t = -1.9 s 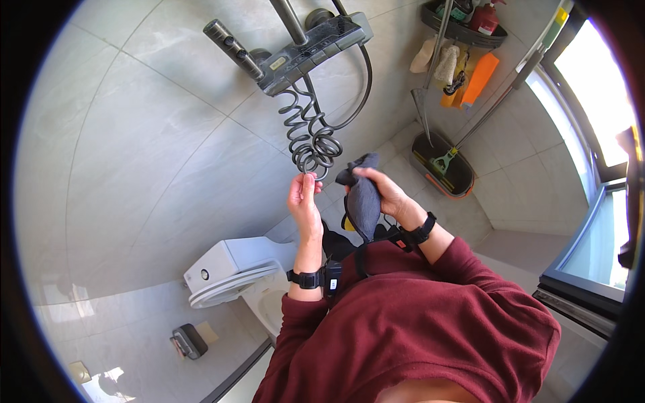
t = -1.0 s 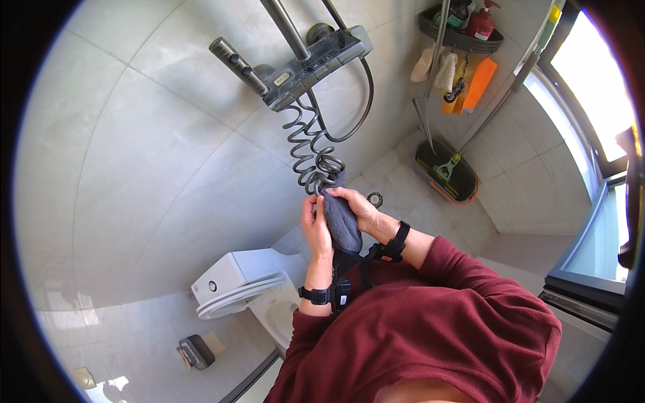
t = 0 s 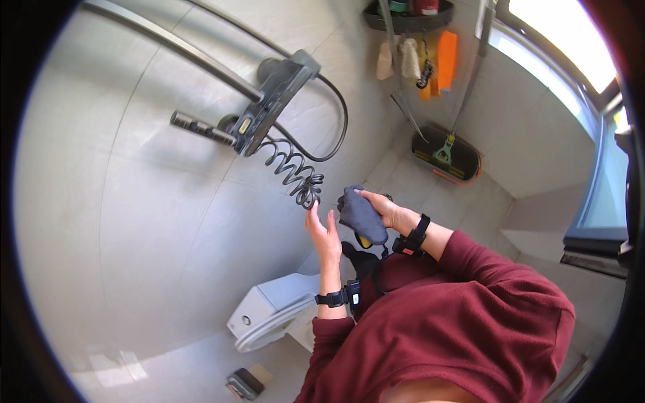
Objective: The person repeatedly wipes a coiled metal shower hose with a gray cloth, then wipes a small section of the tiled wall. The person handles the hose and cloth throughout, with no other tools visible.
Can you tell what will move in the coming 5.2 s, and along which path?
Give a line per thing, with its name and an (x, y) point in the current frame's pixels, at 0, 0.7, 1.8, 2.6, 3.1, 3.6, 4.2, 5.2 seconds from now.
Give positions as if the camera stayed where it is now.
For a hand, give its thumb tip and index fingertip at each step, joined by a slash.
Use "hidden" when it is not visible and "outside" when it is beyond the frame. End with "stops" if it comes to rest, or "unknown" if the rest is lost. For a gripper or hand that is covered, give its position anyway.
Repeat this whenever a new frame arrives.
gray and yellow cloth: (361, 216) (374, 194) (330, 186) (337, 186) (337, 207) (333, 193) (343, 201) (321, 178)
coiled metal shower hose: (297, 175) (279, 164) (301, 178) (305, 177) (303, 175) (305, 173) (297, 159) (299, 166)
left hand: (334, 213)/(317, 201) (290, 167)/(289, 168) (293, 203)/(309, 197) (317, 211)/(315, 204) (322, 218)/(319, 209) (303, 205)/(309, 201) (289, 170)/(299, 172) (316, 204)/(313, 199)
right hand: (355, 190)/(344, 201) (384, 170)/(365, 170) (318, 172)/(324, 155) (328, 159)/(319, 173) (315, 195)/(323, 195) (316, 183)/(317, 181) (332, 208)/(333, 184) (302, 165)/(311, 158)

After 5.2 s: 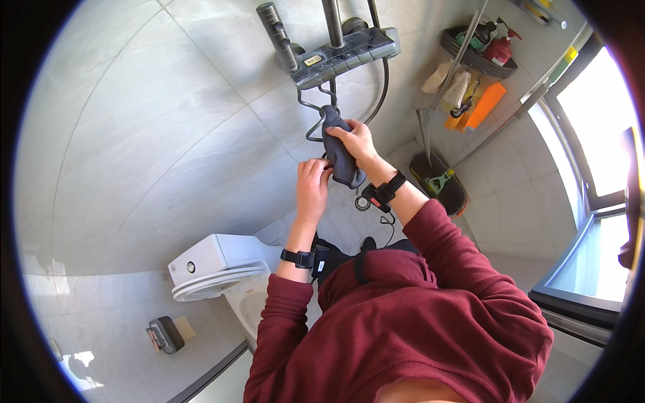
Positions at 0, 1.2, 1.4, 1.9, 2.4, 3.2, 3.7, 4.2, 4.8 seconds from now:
gray and yellow cloth: (340, 149) (330, 146) (323, 132) (339, 145) (334, 150) (349, 201) (385, 187) (385, 185) (379, 184)
coiled metal shower hose: (321, 129) (314, 123) (315, 120) (320, 116) (319, 118) (326, 125) (318, 120) stops
left hand: (328, 171)/(328, 165) (320, 154)/(320, 149) (319, 152)/(319, 149) (322, 154)/(320, 151) (312, 162)/(308, 155) (314, 135)/(315, 125) (304, 156)/(292, 155) (360, 181)/(343, 161) (305, 180)/(307, 168)
right hand: (330, 128)/(337, 127) (312, 128)/(316, 130) (308, 114)/(312, 116) (323, 131)/(325, 130) (319, 130)/(319, 137) (345, 178)/(341, 185) (399, 166)/(384, 159) (363, 183)/(365, 160) (358, 197)/(355, 163)

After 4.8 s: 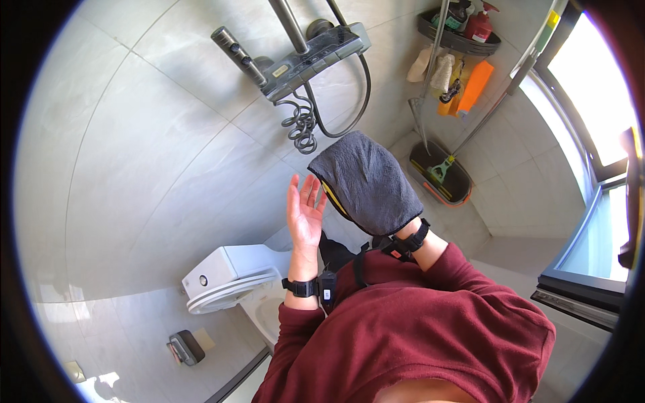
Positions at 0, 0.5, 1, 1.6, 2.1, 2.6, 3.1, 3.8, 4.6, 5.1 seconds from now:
gray and yellow cloth: (366, 182) (366, 210) (366, 198) (375, 184) (344, 178) (358, 164) (327, 170) (334, 180) (361, 177) (349, 181)
coiled metal shower hose: (301, 126) (301, 126) (312, 124) (321, 124) (317, 128) (312, 141) (307, 127) (311, 134) (319, 140) (317, 139)
left hand: (295, 187)/(296, 174) (341, 193)/(344, 196) (311, 147)/(312, 144) (337, 146)/(331, 145) (345, 172)/(337, 168) (321, 177)/(317, 176) (329, 179)/(321, 167) (323, 178)/(323, 169) (327, 174)/(324, 163) (335, 173)/(330, 166)
right hand: (348, 198)/(339, 165) (351, 212)/(346, 200) (354, 194)/(355, 191) (359, 179)/(363, 177) (352, 170)/(354, 150) (356, 144)/(349, 140) (327, 160)/(336, 139) (333, 169)/(341, 149) (362, 155)/(347, 153) (346, 157)/(343, 152)

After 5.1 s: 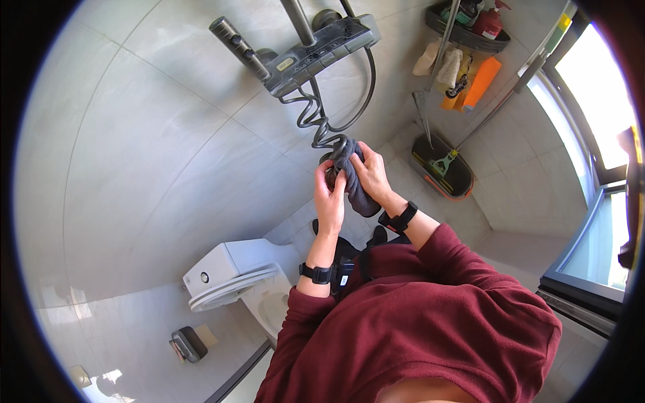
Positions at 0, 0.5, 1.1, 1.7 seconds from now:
left hand: (341, 171)/(335, 163) (318, 168)/(321, 160) (331, 169)/(327, 163) (319, 163)/(325, 157)
right hand: (351, 153)/(348, 148) (361, 157)/(344, 161) (352, 150)/(339, 155) (349, 160)/(338, 161)

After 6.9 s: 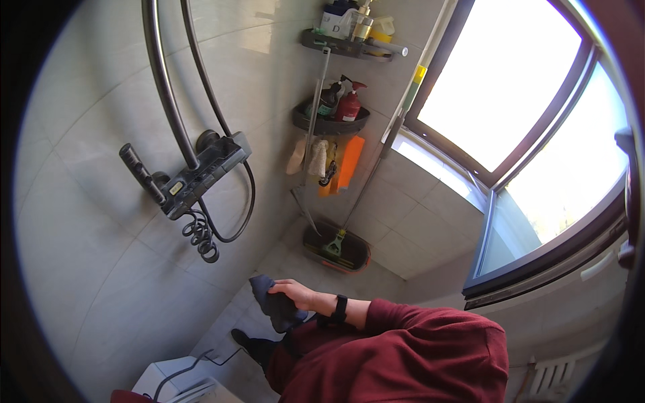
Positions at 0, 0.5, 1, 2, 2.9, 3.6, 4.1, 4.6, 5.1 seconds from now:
gray and yellow cloth: (276, 303) (299, 254) (276, 274) (274, 276) (193, 238) (244, 239) (207, 226) (251, 267) (271, 282)
coiled metal shower hose: (200, 237) (200, 237) (200, 237) (200, 237) (216, 264) (215, 255) (218, 249) (218, 253) (210, 263)
right hand: (269, 287)/(265, 291) (298, 223)/(273, 239) (257, 274)/(247, 254) (283, 259)/(264, 261) (204, 231)/(200, 214) (253, 236)/(242, 234) (211, 221)/(214, 224) (240, 256)/(230, 259) (259, 291)/(249, 272)

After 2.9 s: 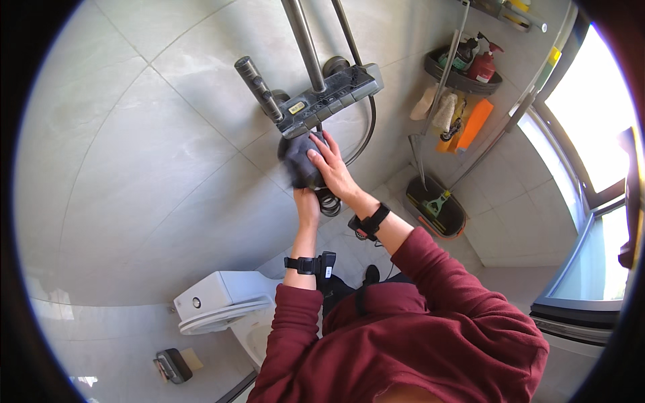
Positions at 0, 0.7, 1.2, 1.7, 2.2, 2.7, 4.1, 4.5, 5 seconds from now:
gray and yellow cloth: (301, 161) (355, 172) (318, 152) (353, 203) (369, 223) (320, 195) (345, 200) (347, 195) (369, 197)
coiled metal shower hose: (321, 191) (321, 182) (325, 177) (325, 181) (314, 189) (310, 161) (315, 181) (316, 176) (313, 164)
left hand: (309, 168)/(304, 156) (307, 175)/(309, 165) (321, 178)/(319, 173) (324, 194)/(324, 182) (310, 198)/(315, 191) (323, 199)/(316, 188) (314, 200)/(305, 196) (324, 203)/(313, 191) (352, 238)/(330, 214)
right hand: (315, 156)/(315, 138) (365, 172)/(354, 167) (324, 147)/(326, 152) (346, 189)/(334, 189) (354, 228)/(351, 207) (338, 179)/(332, 176) (325, 200)/(323, 188) (330, 198)/(333, 187) (358, 199)/(353, 193)

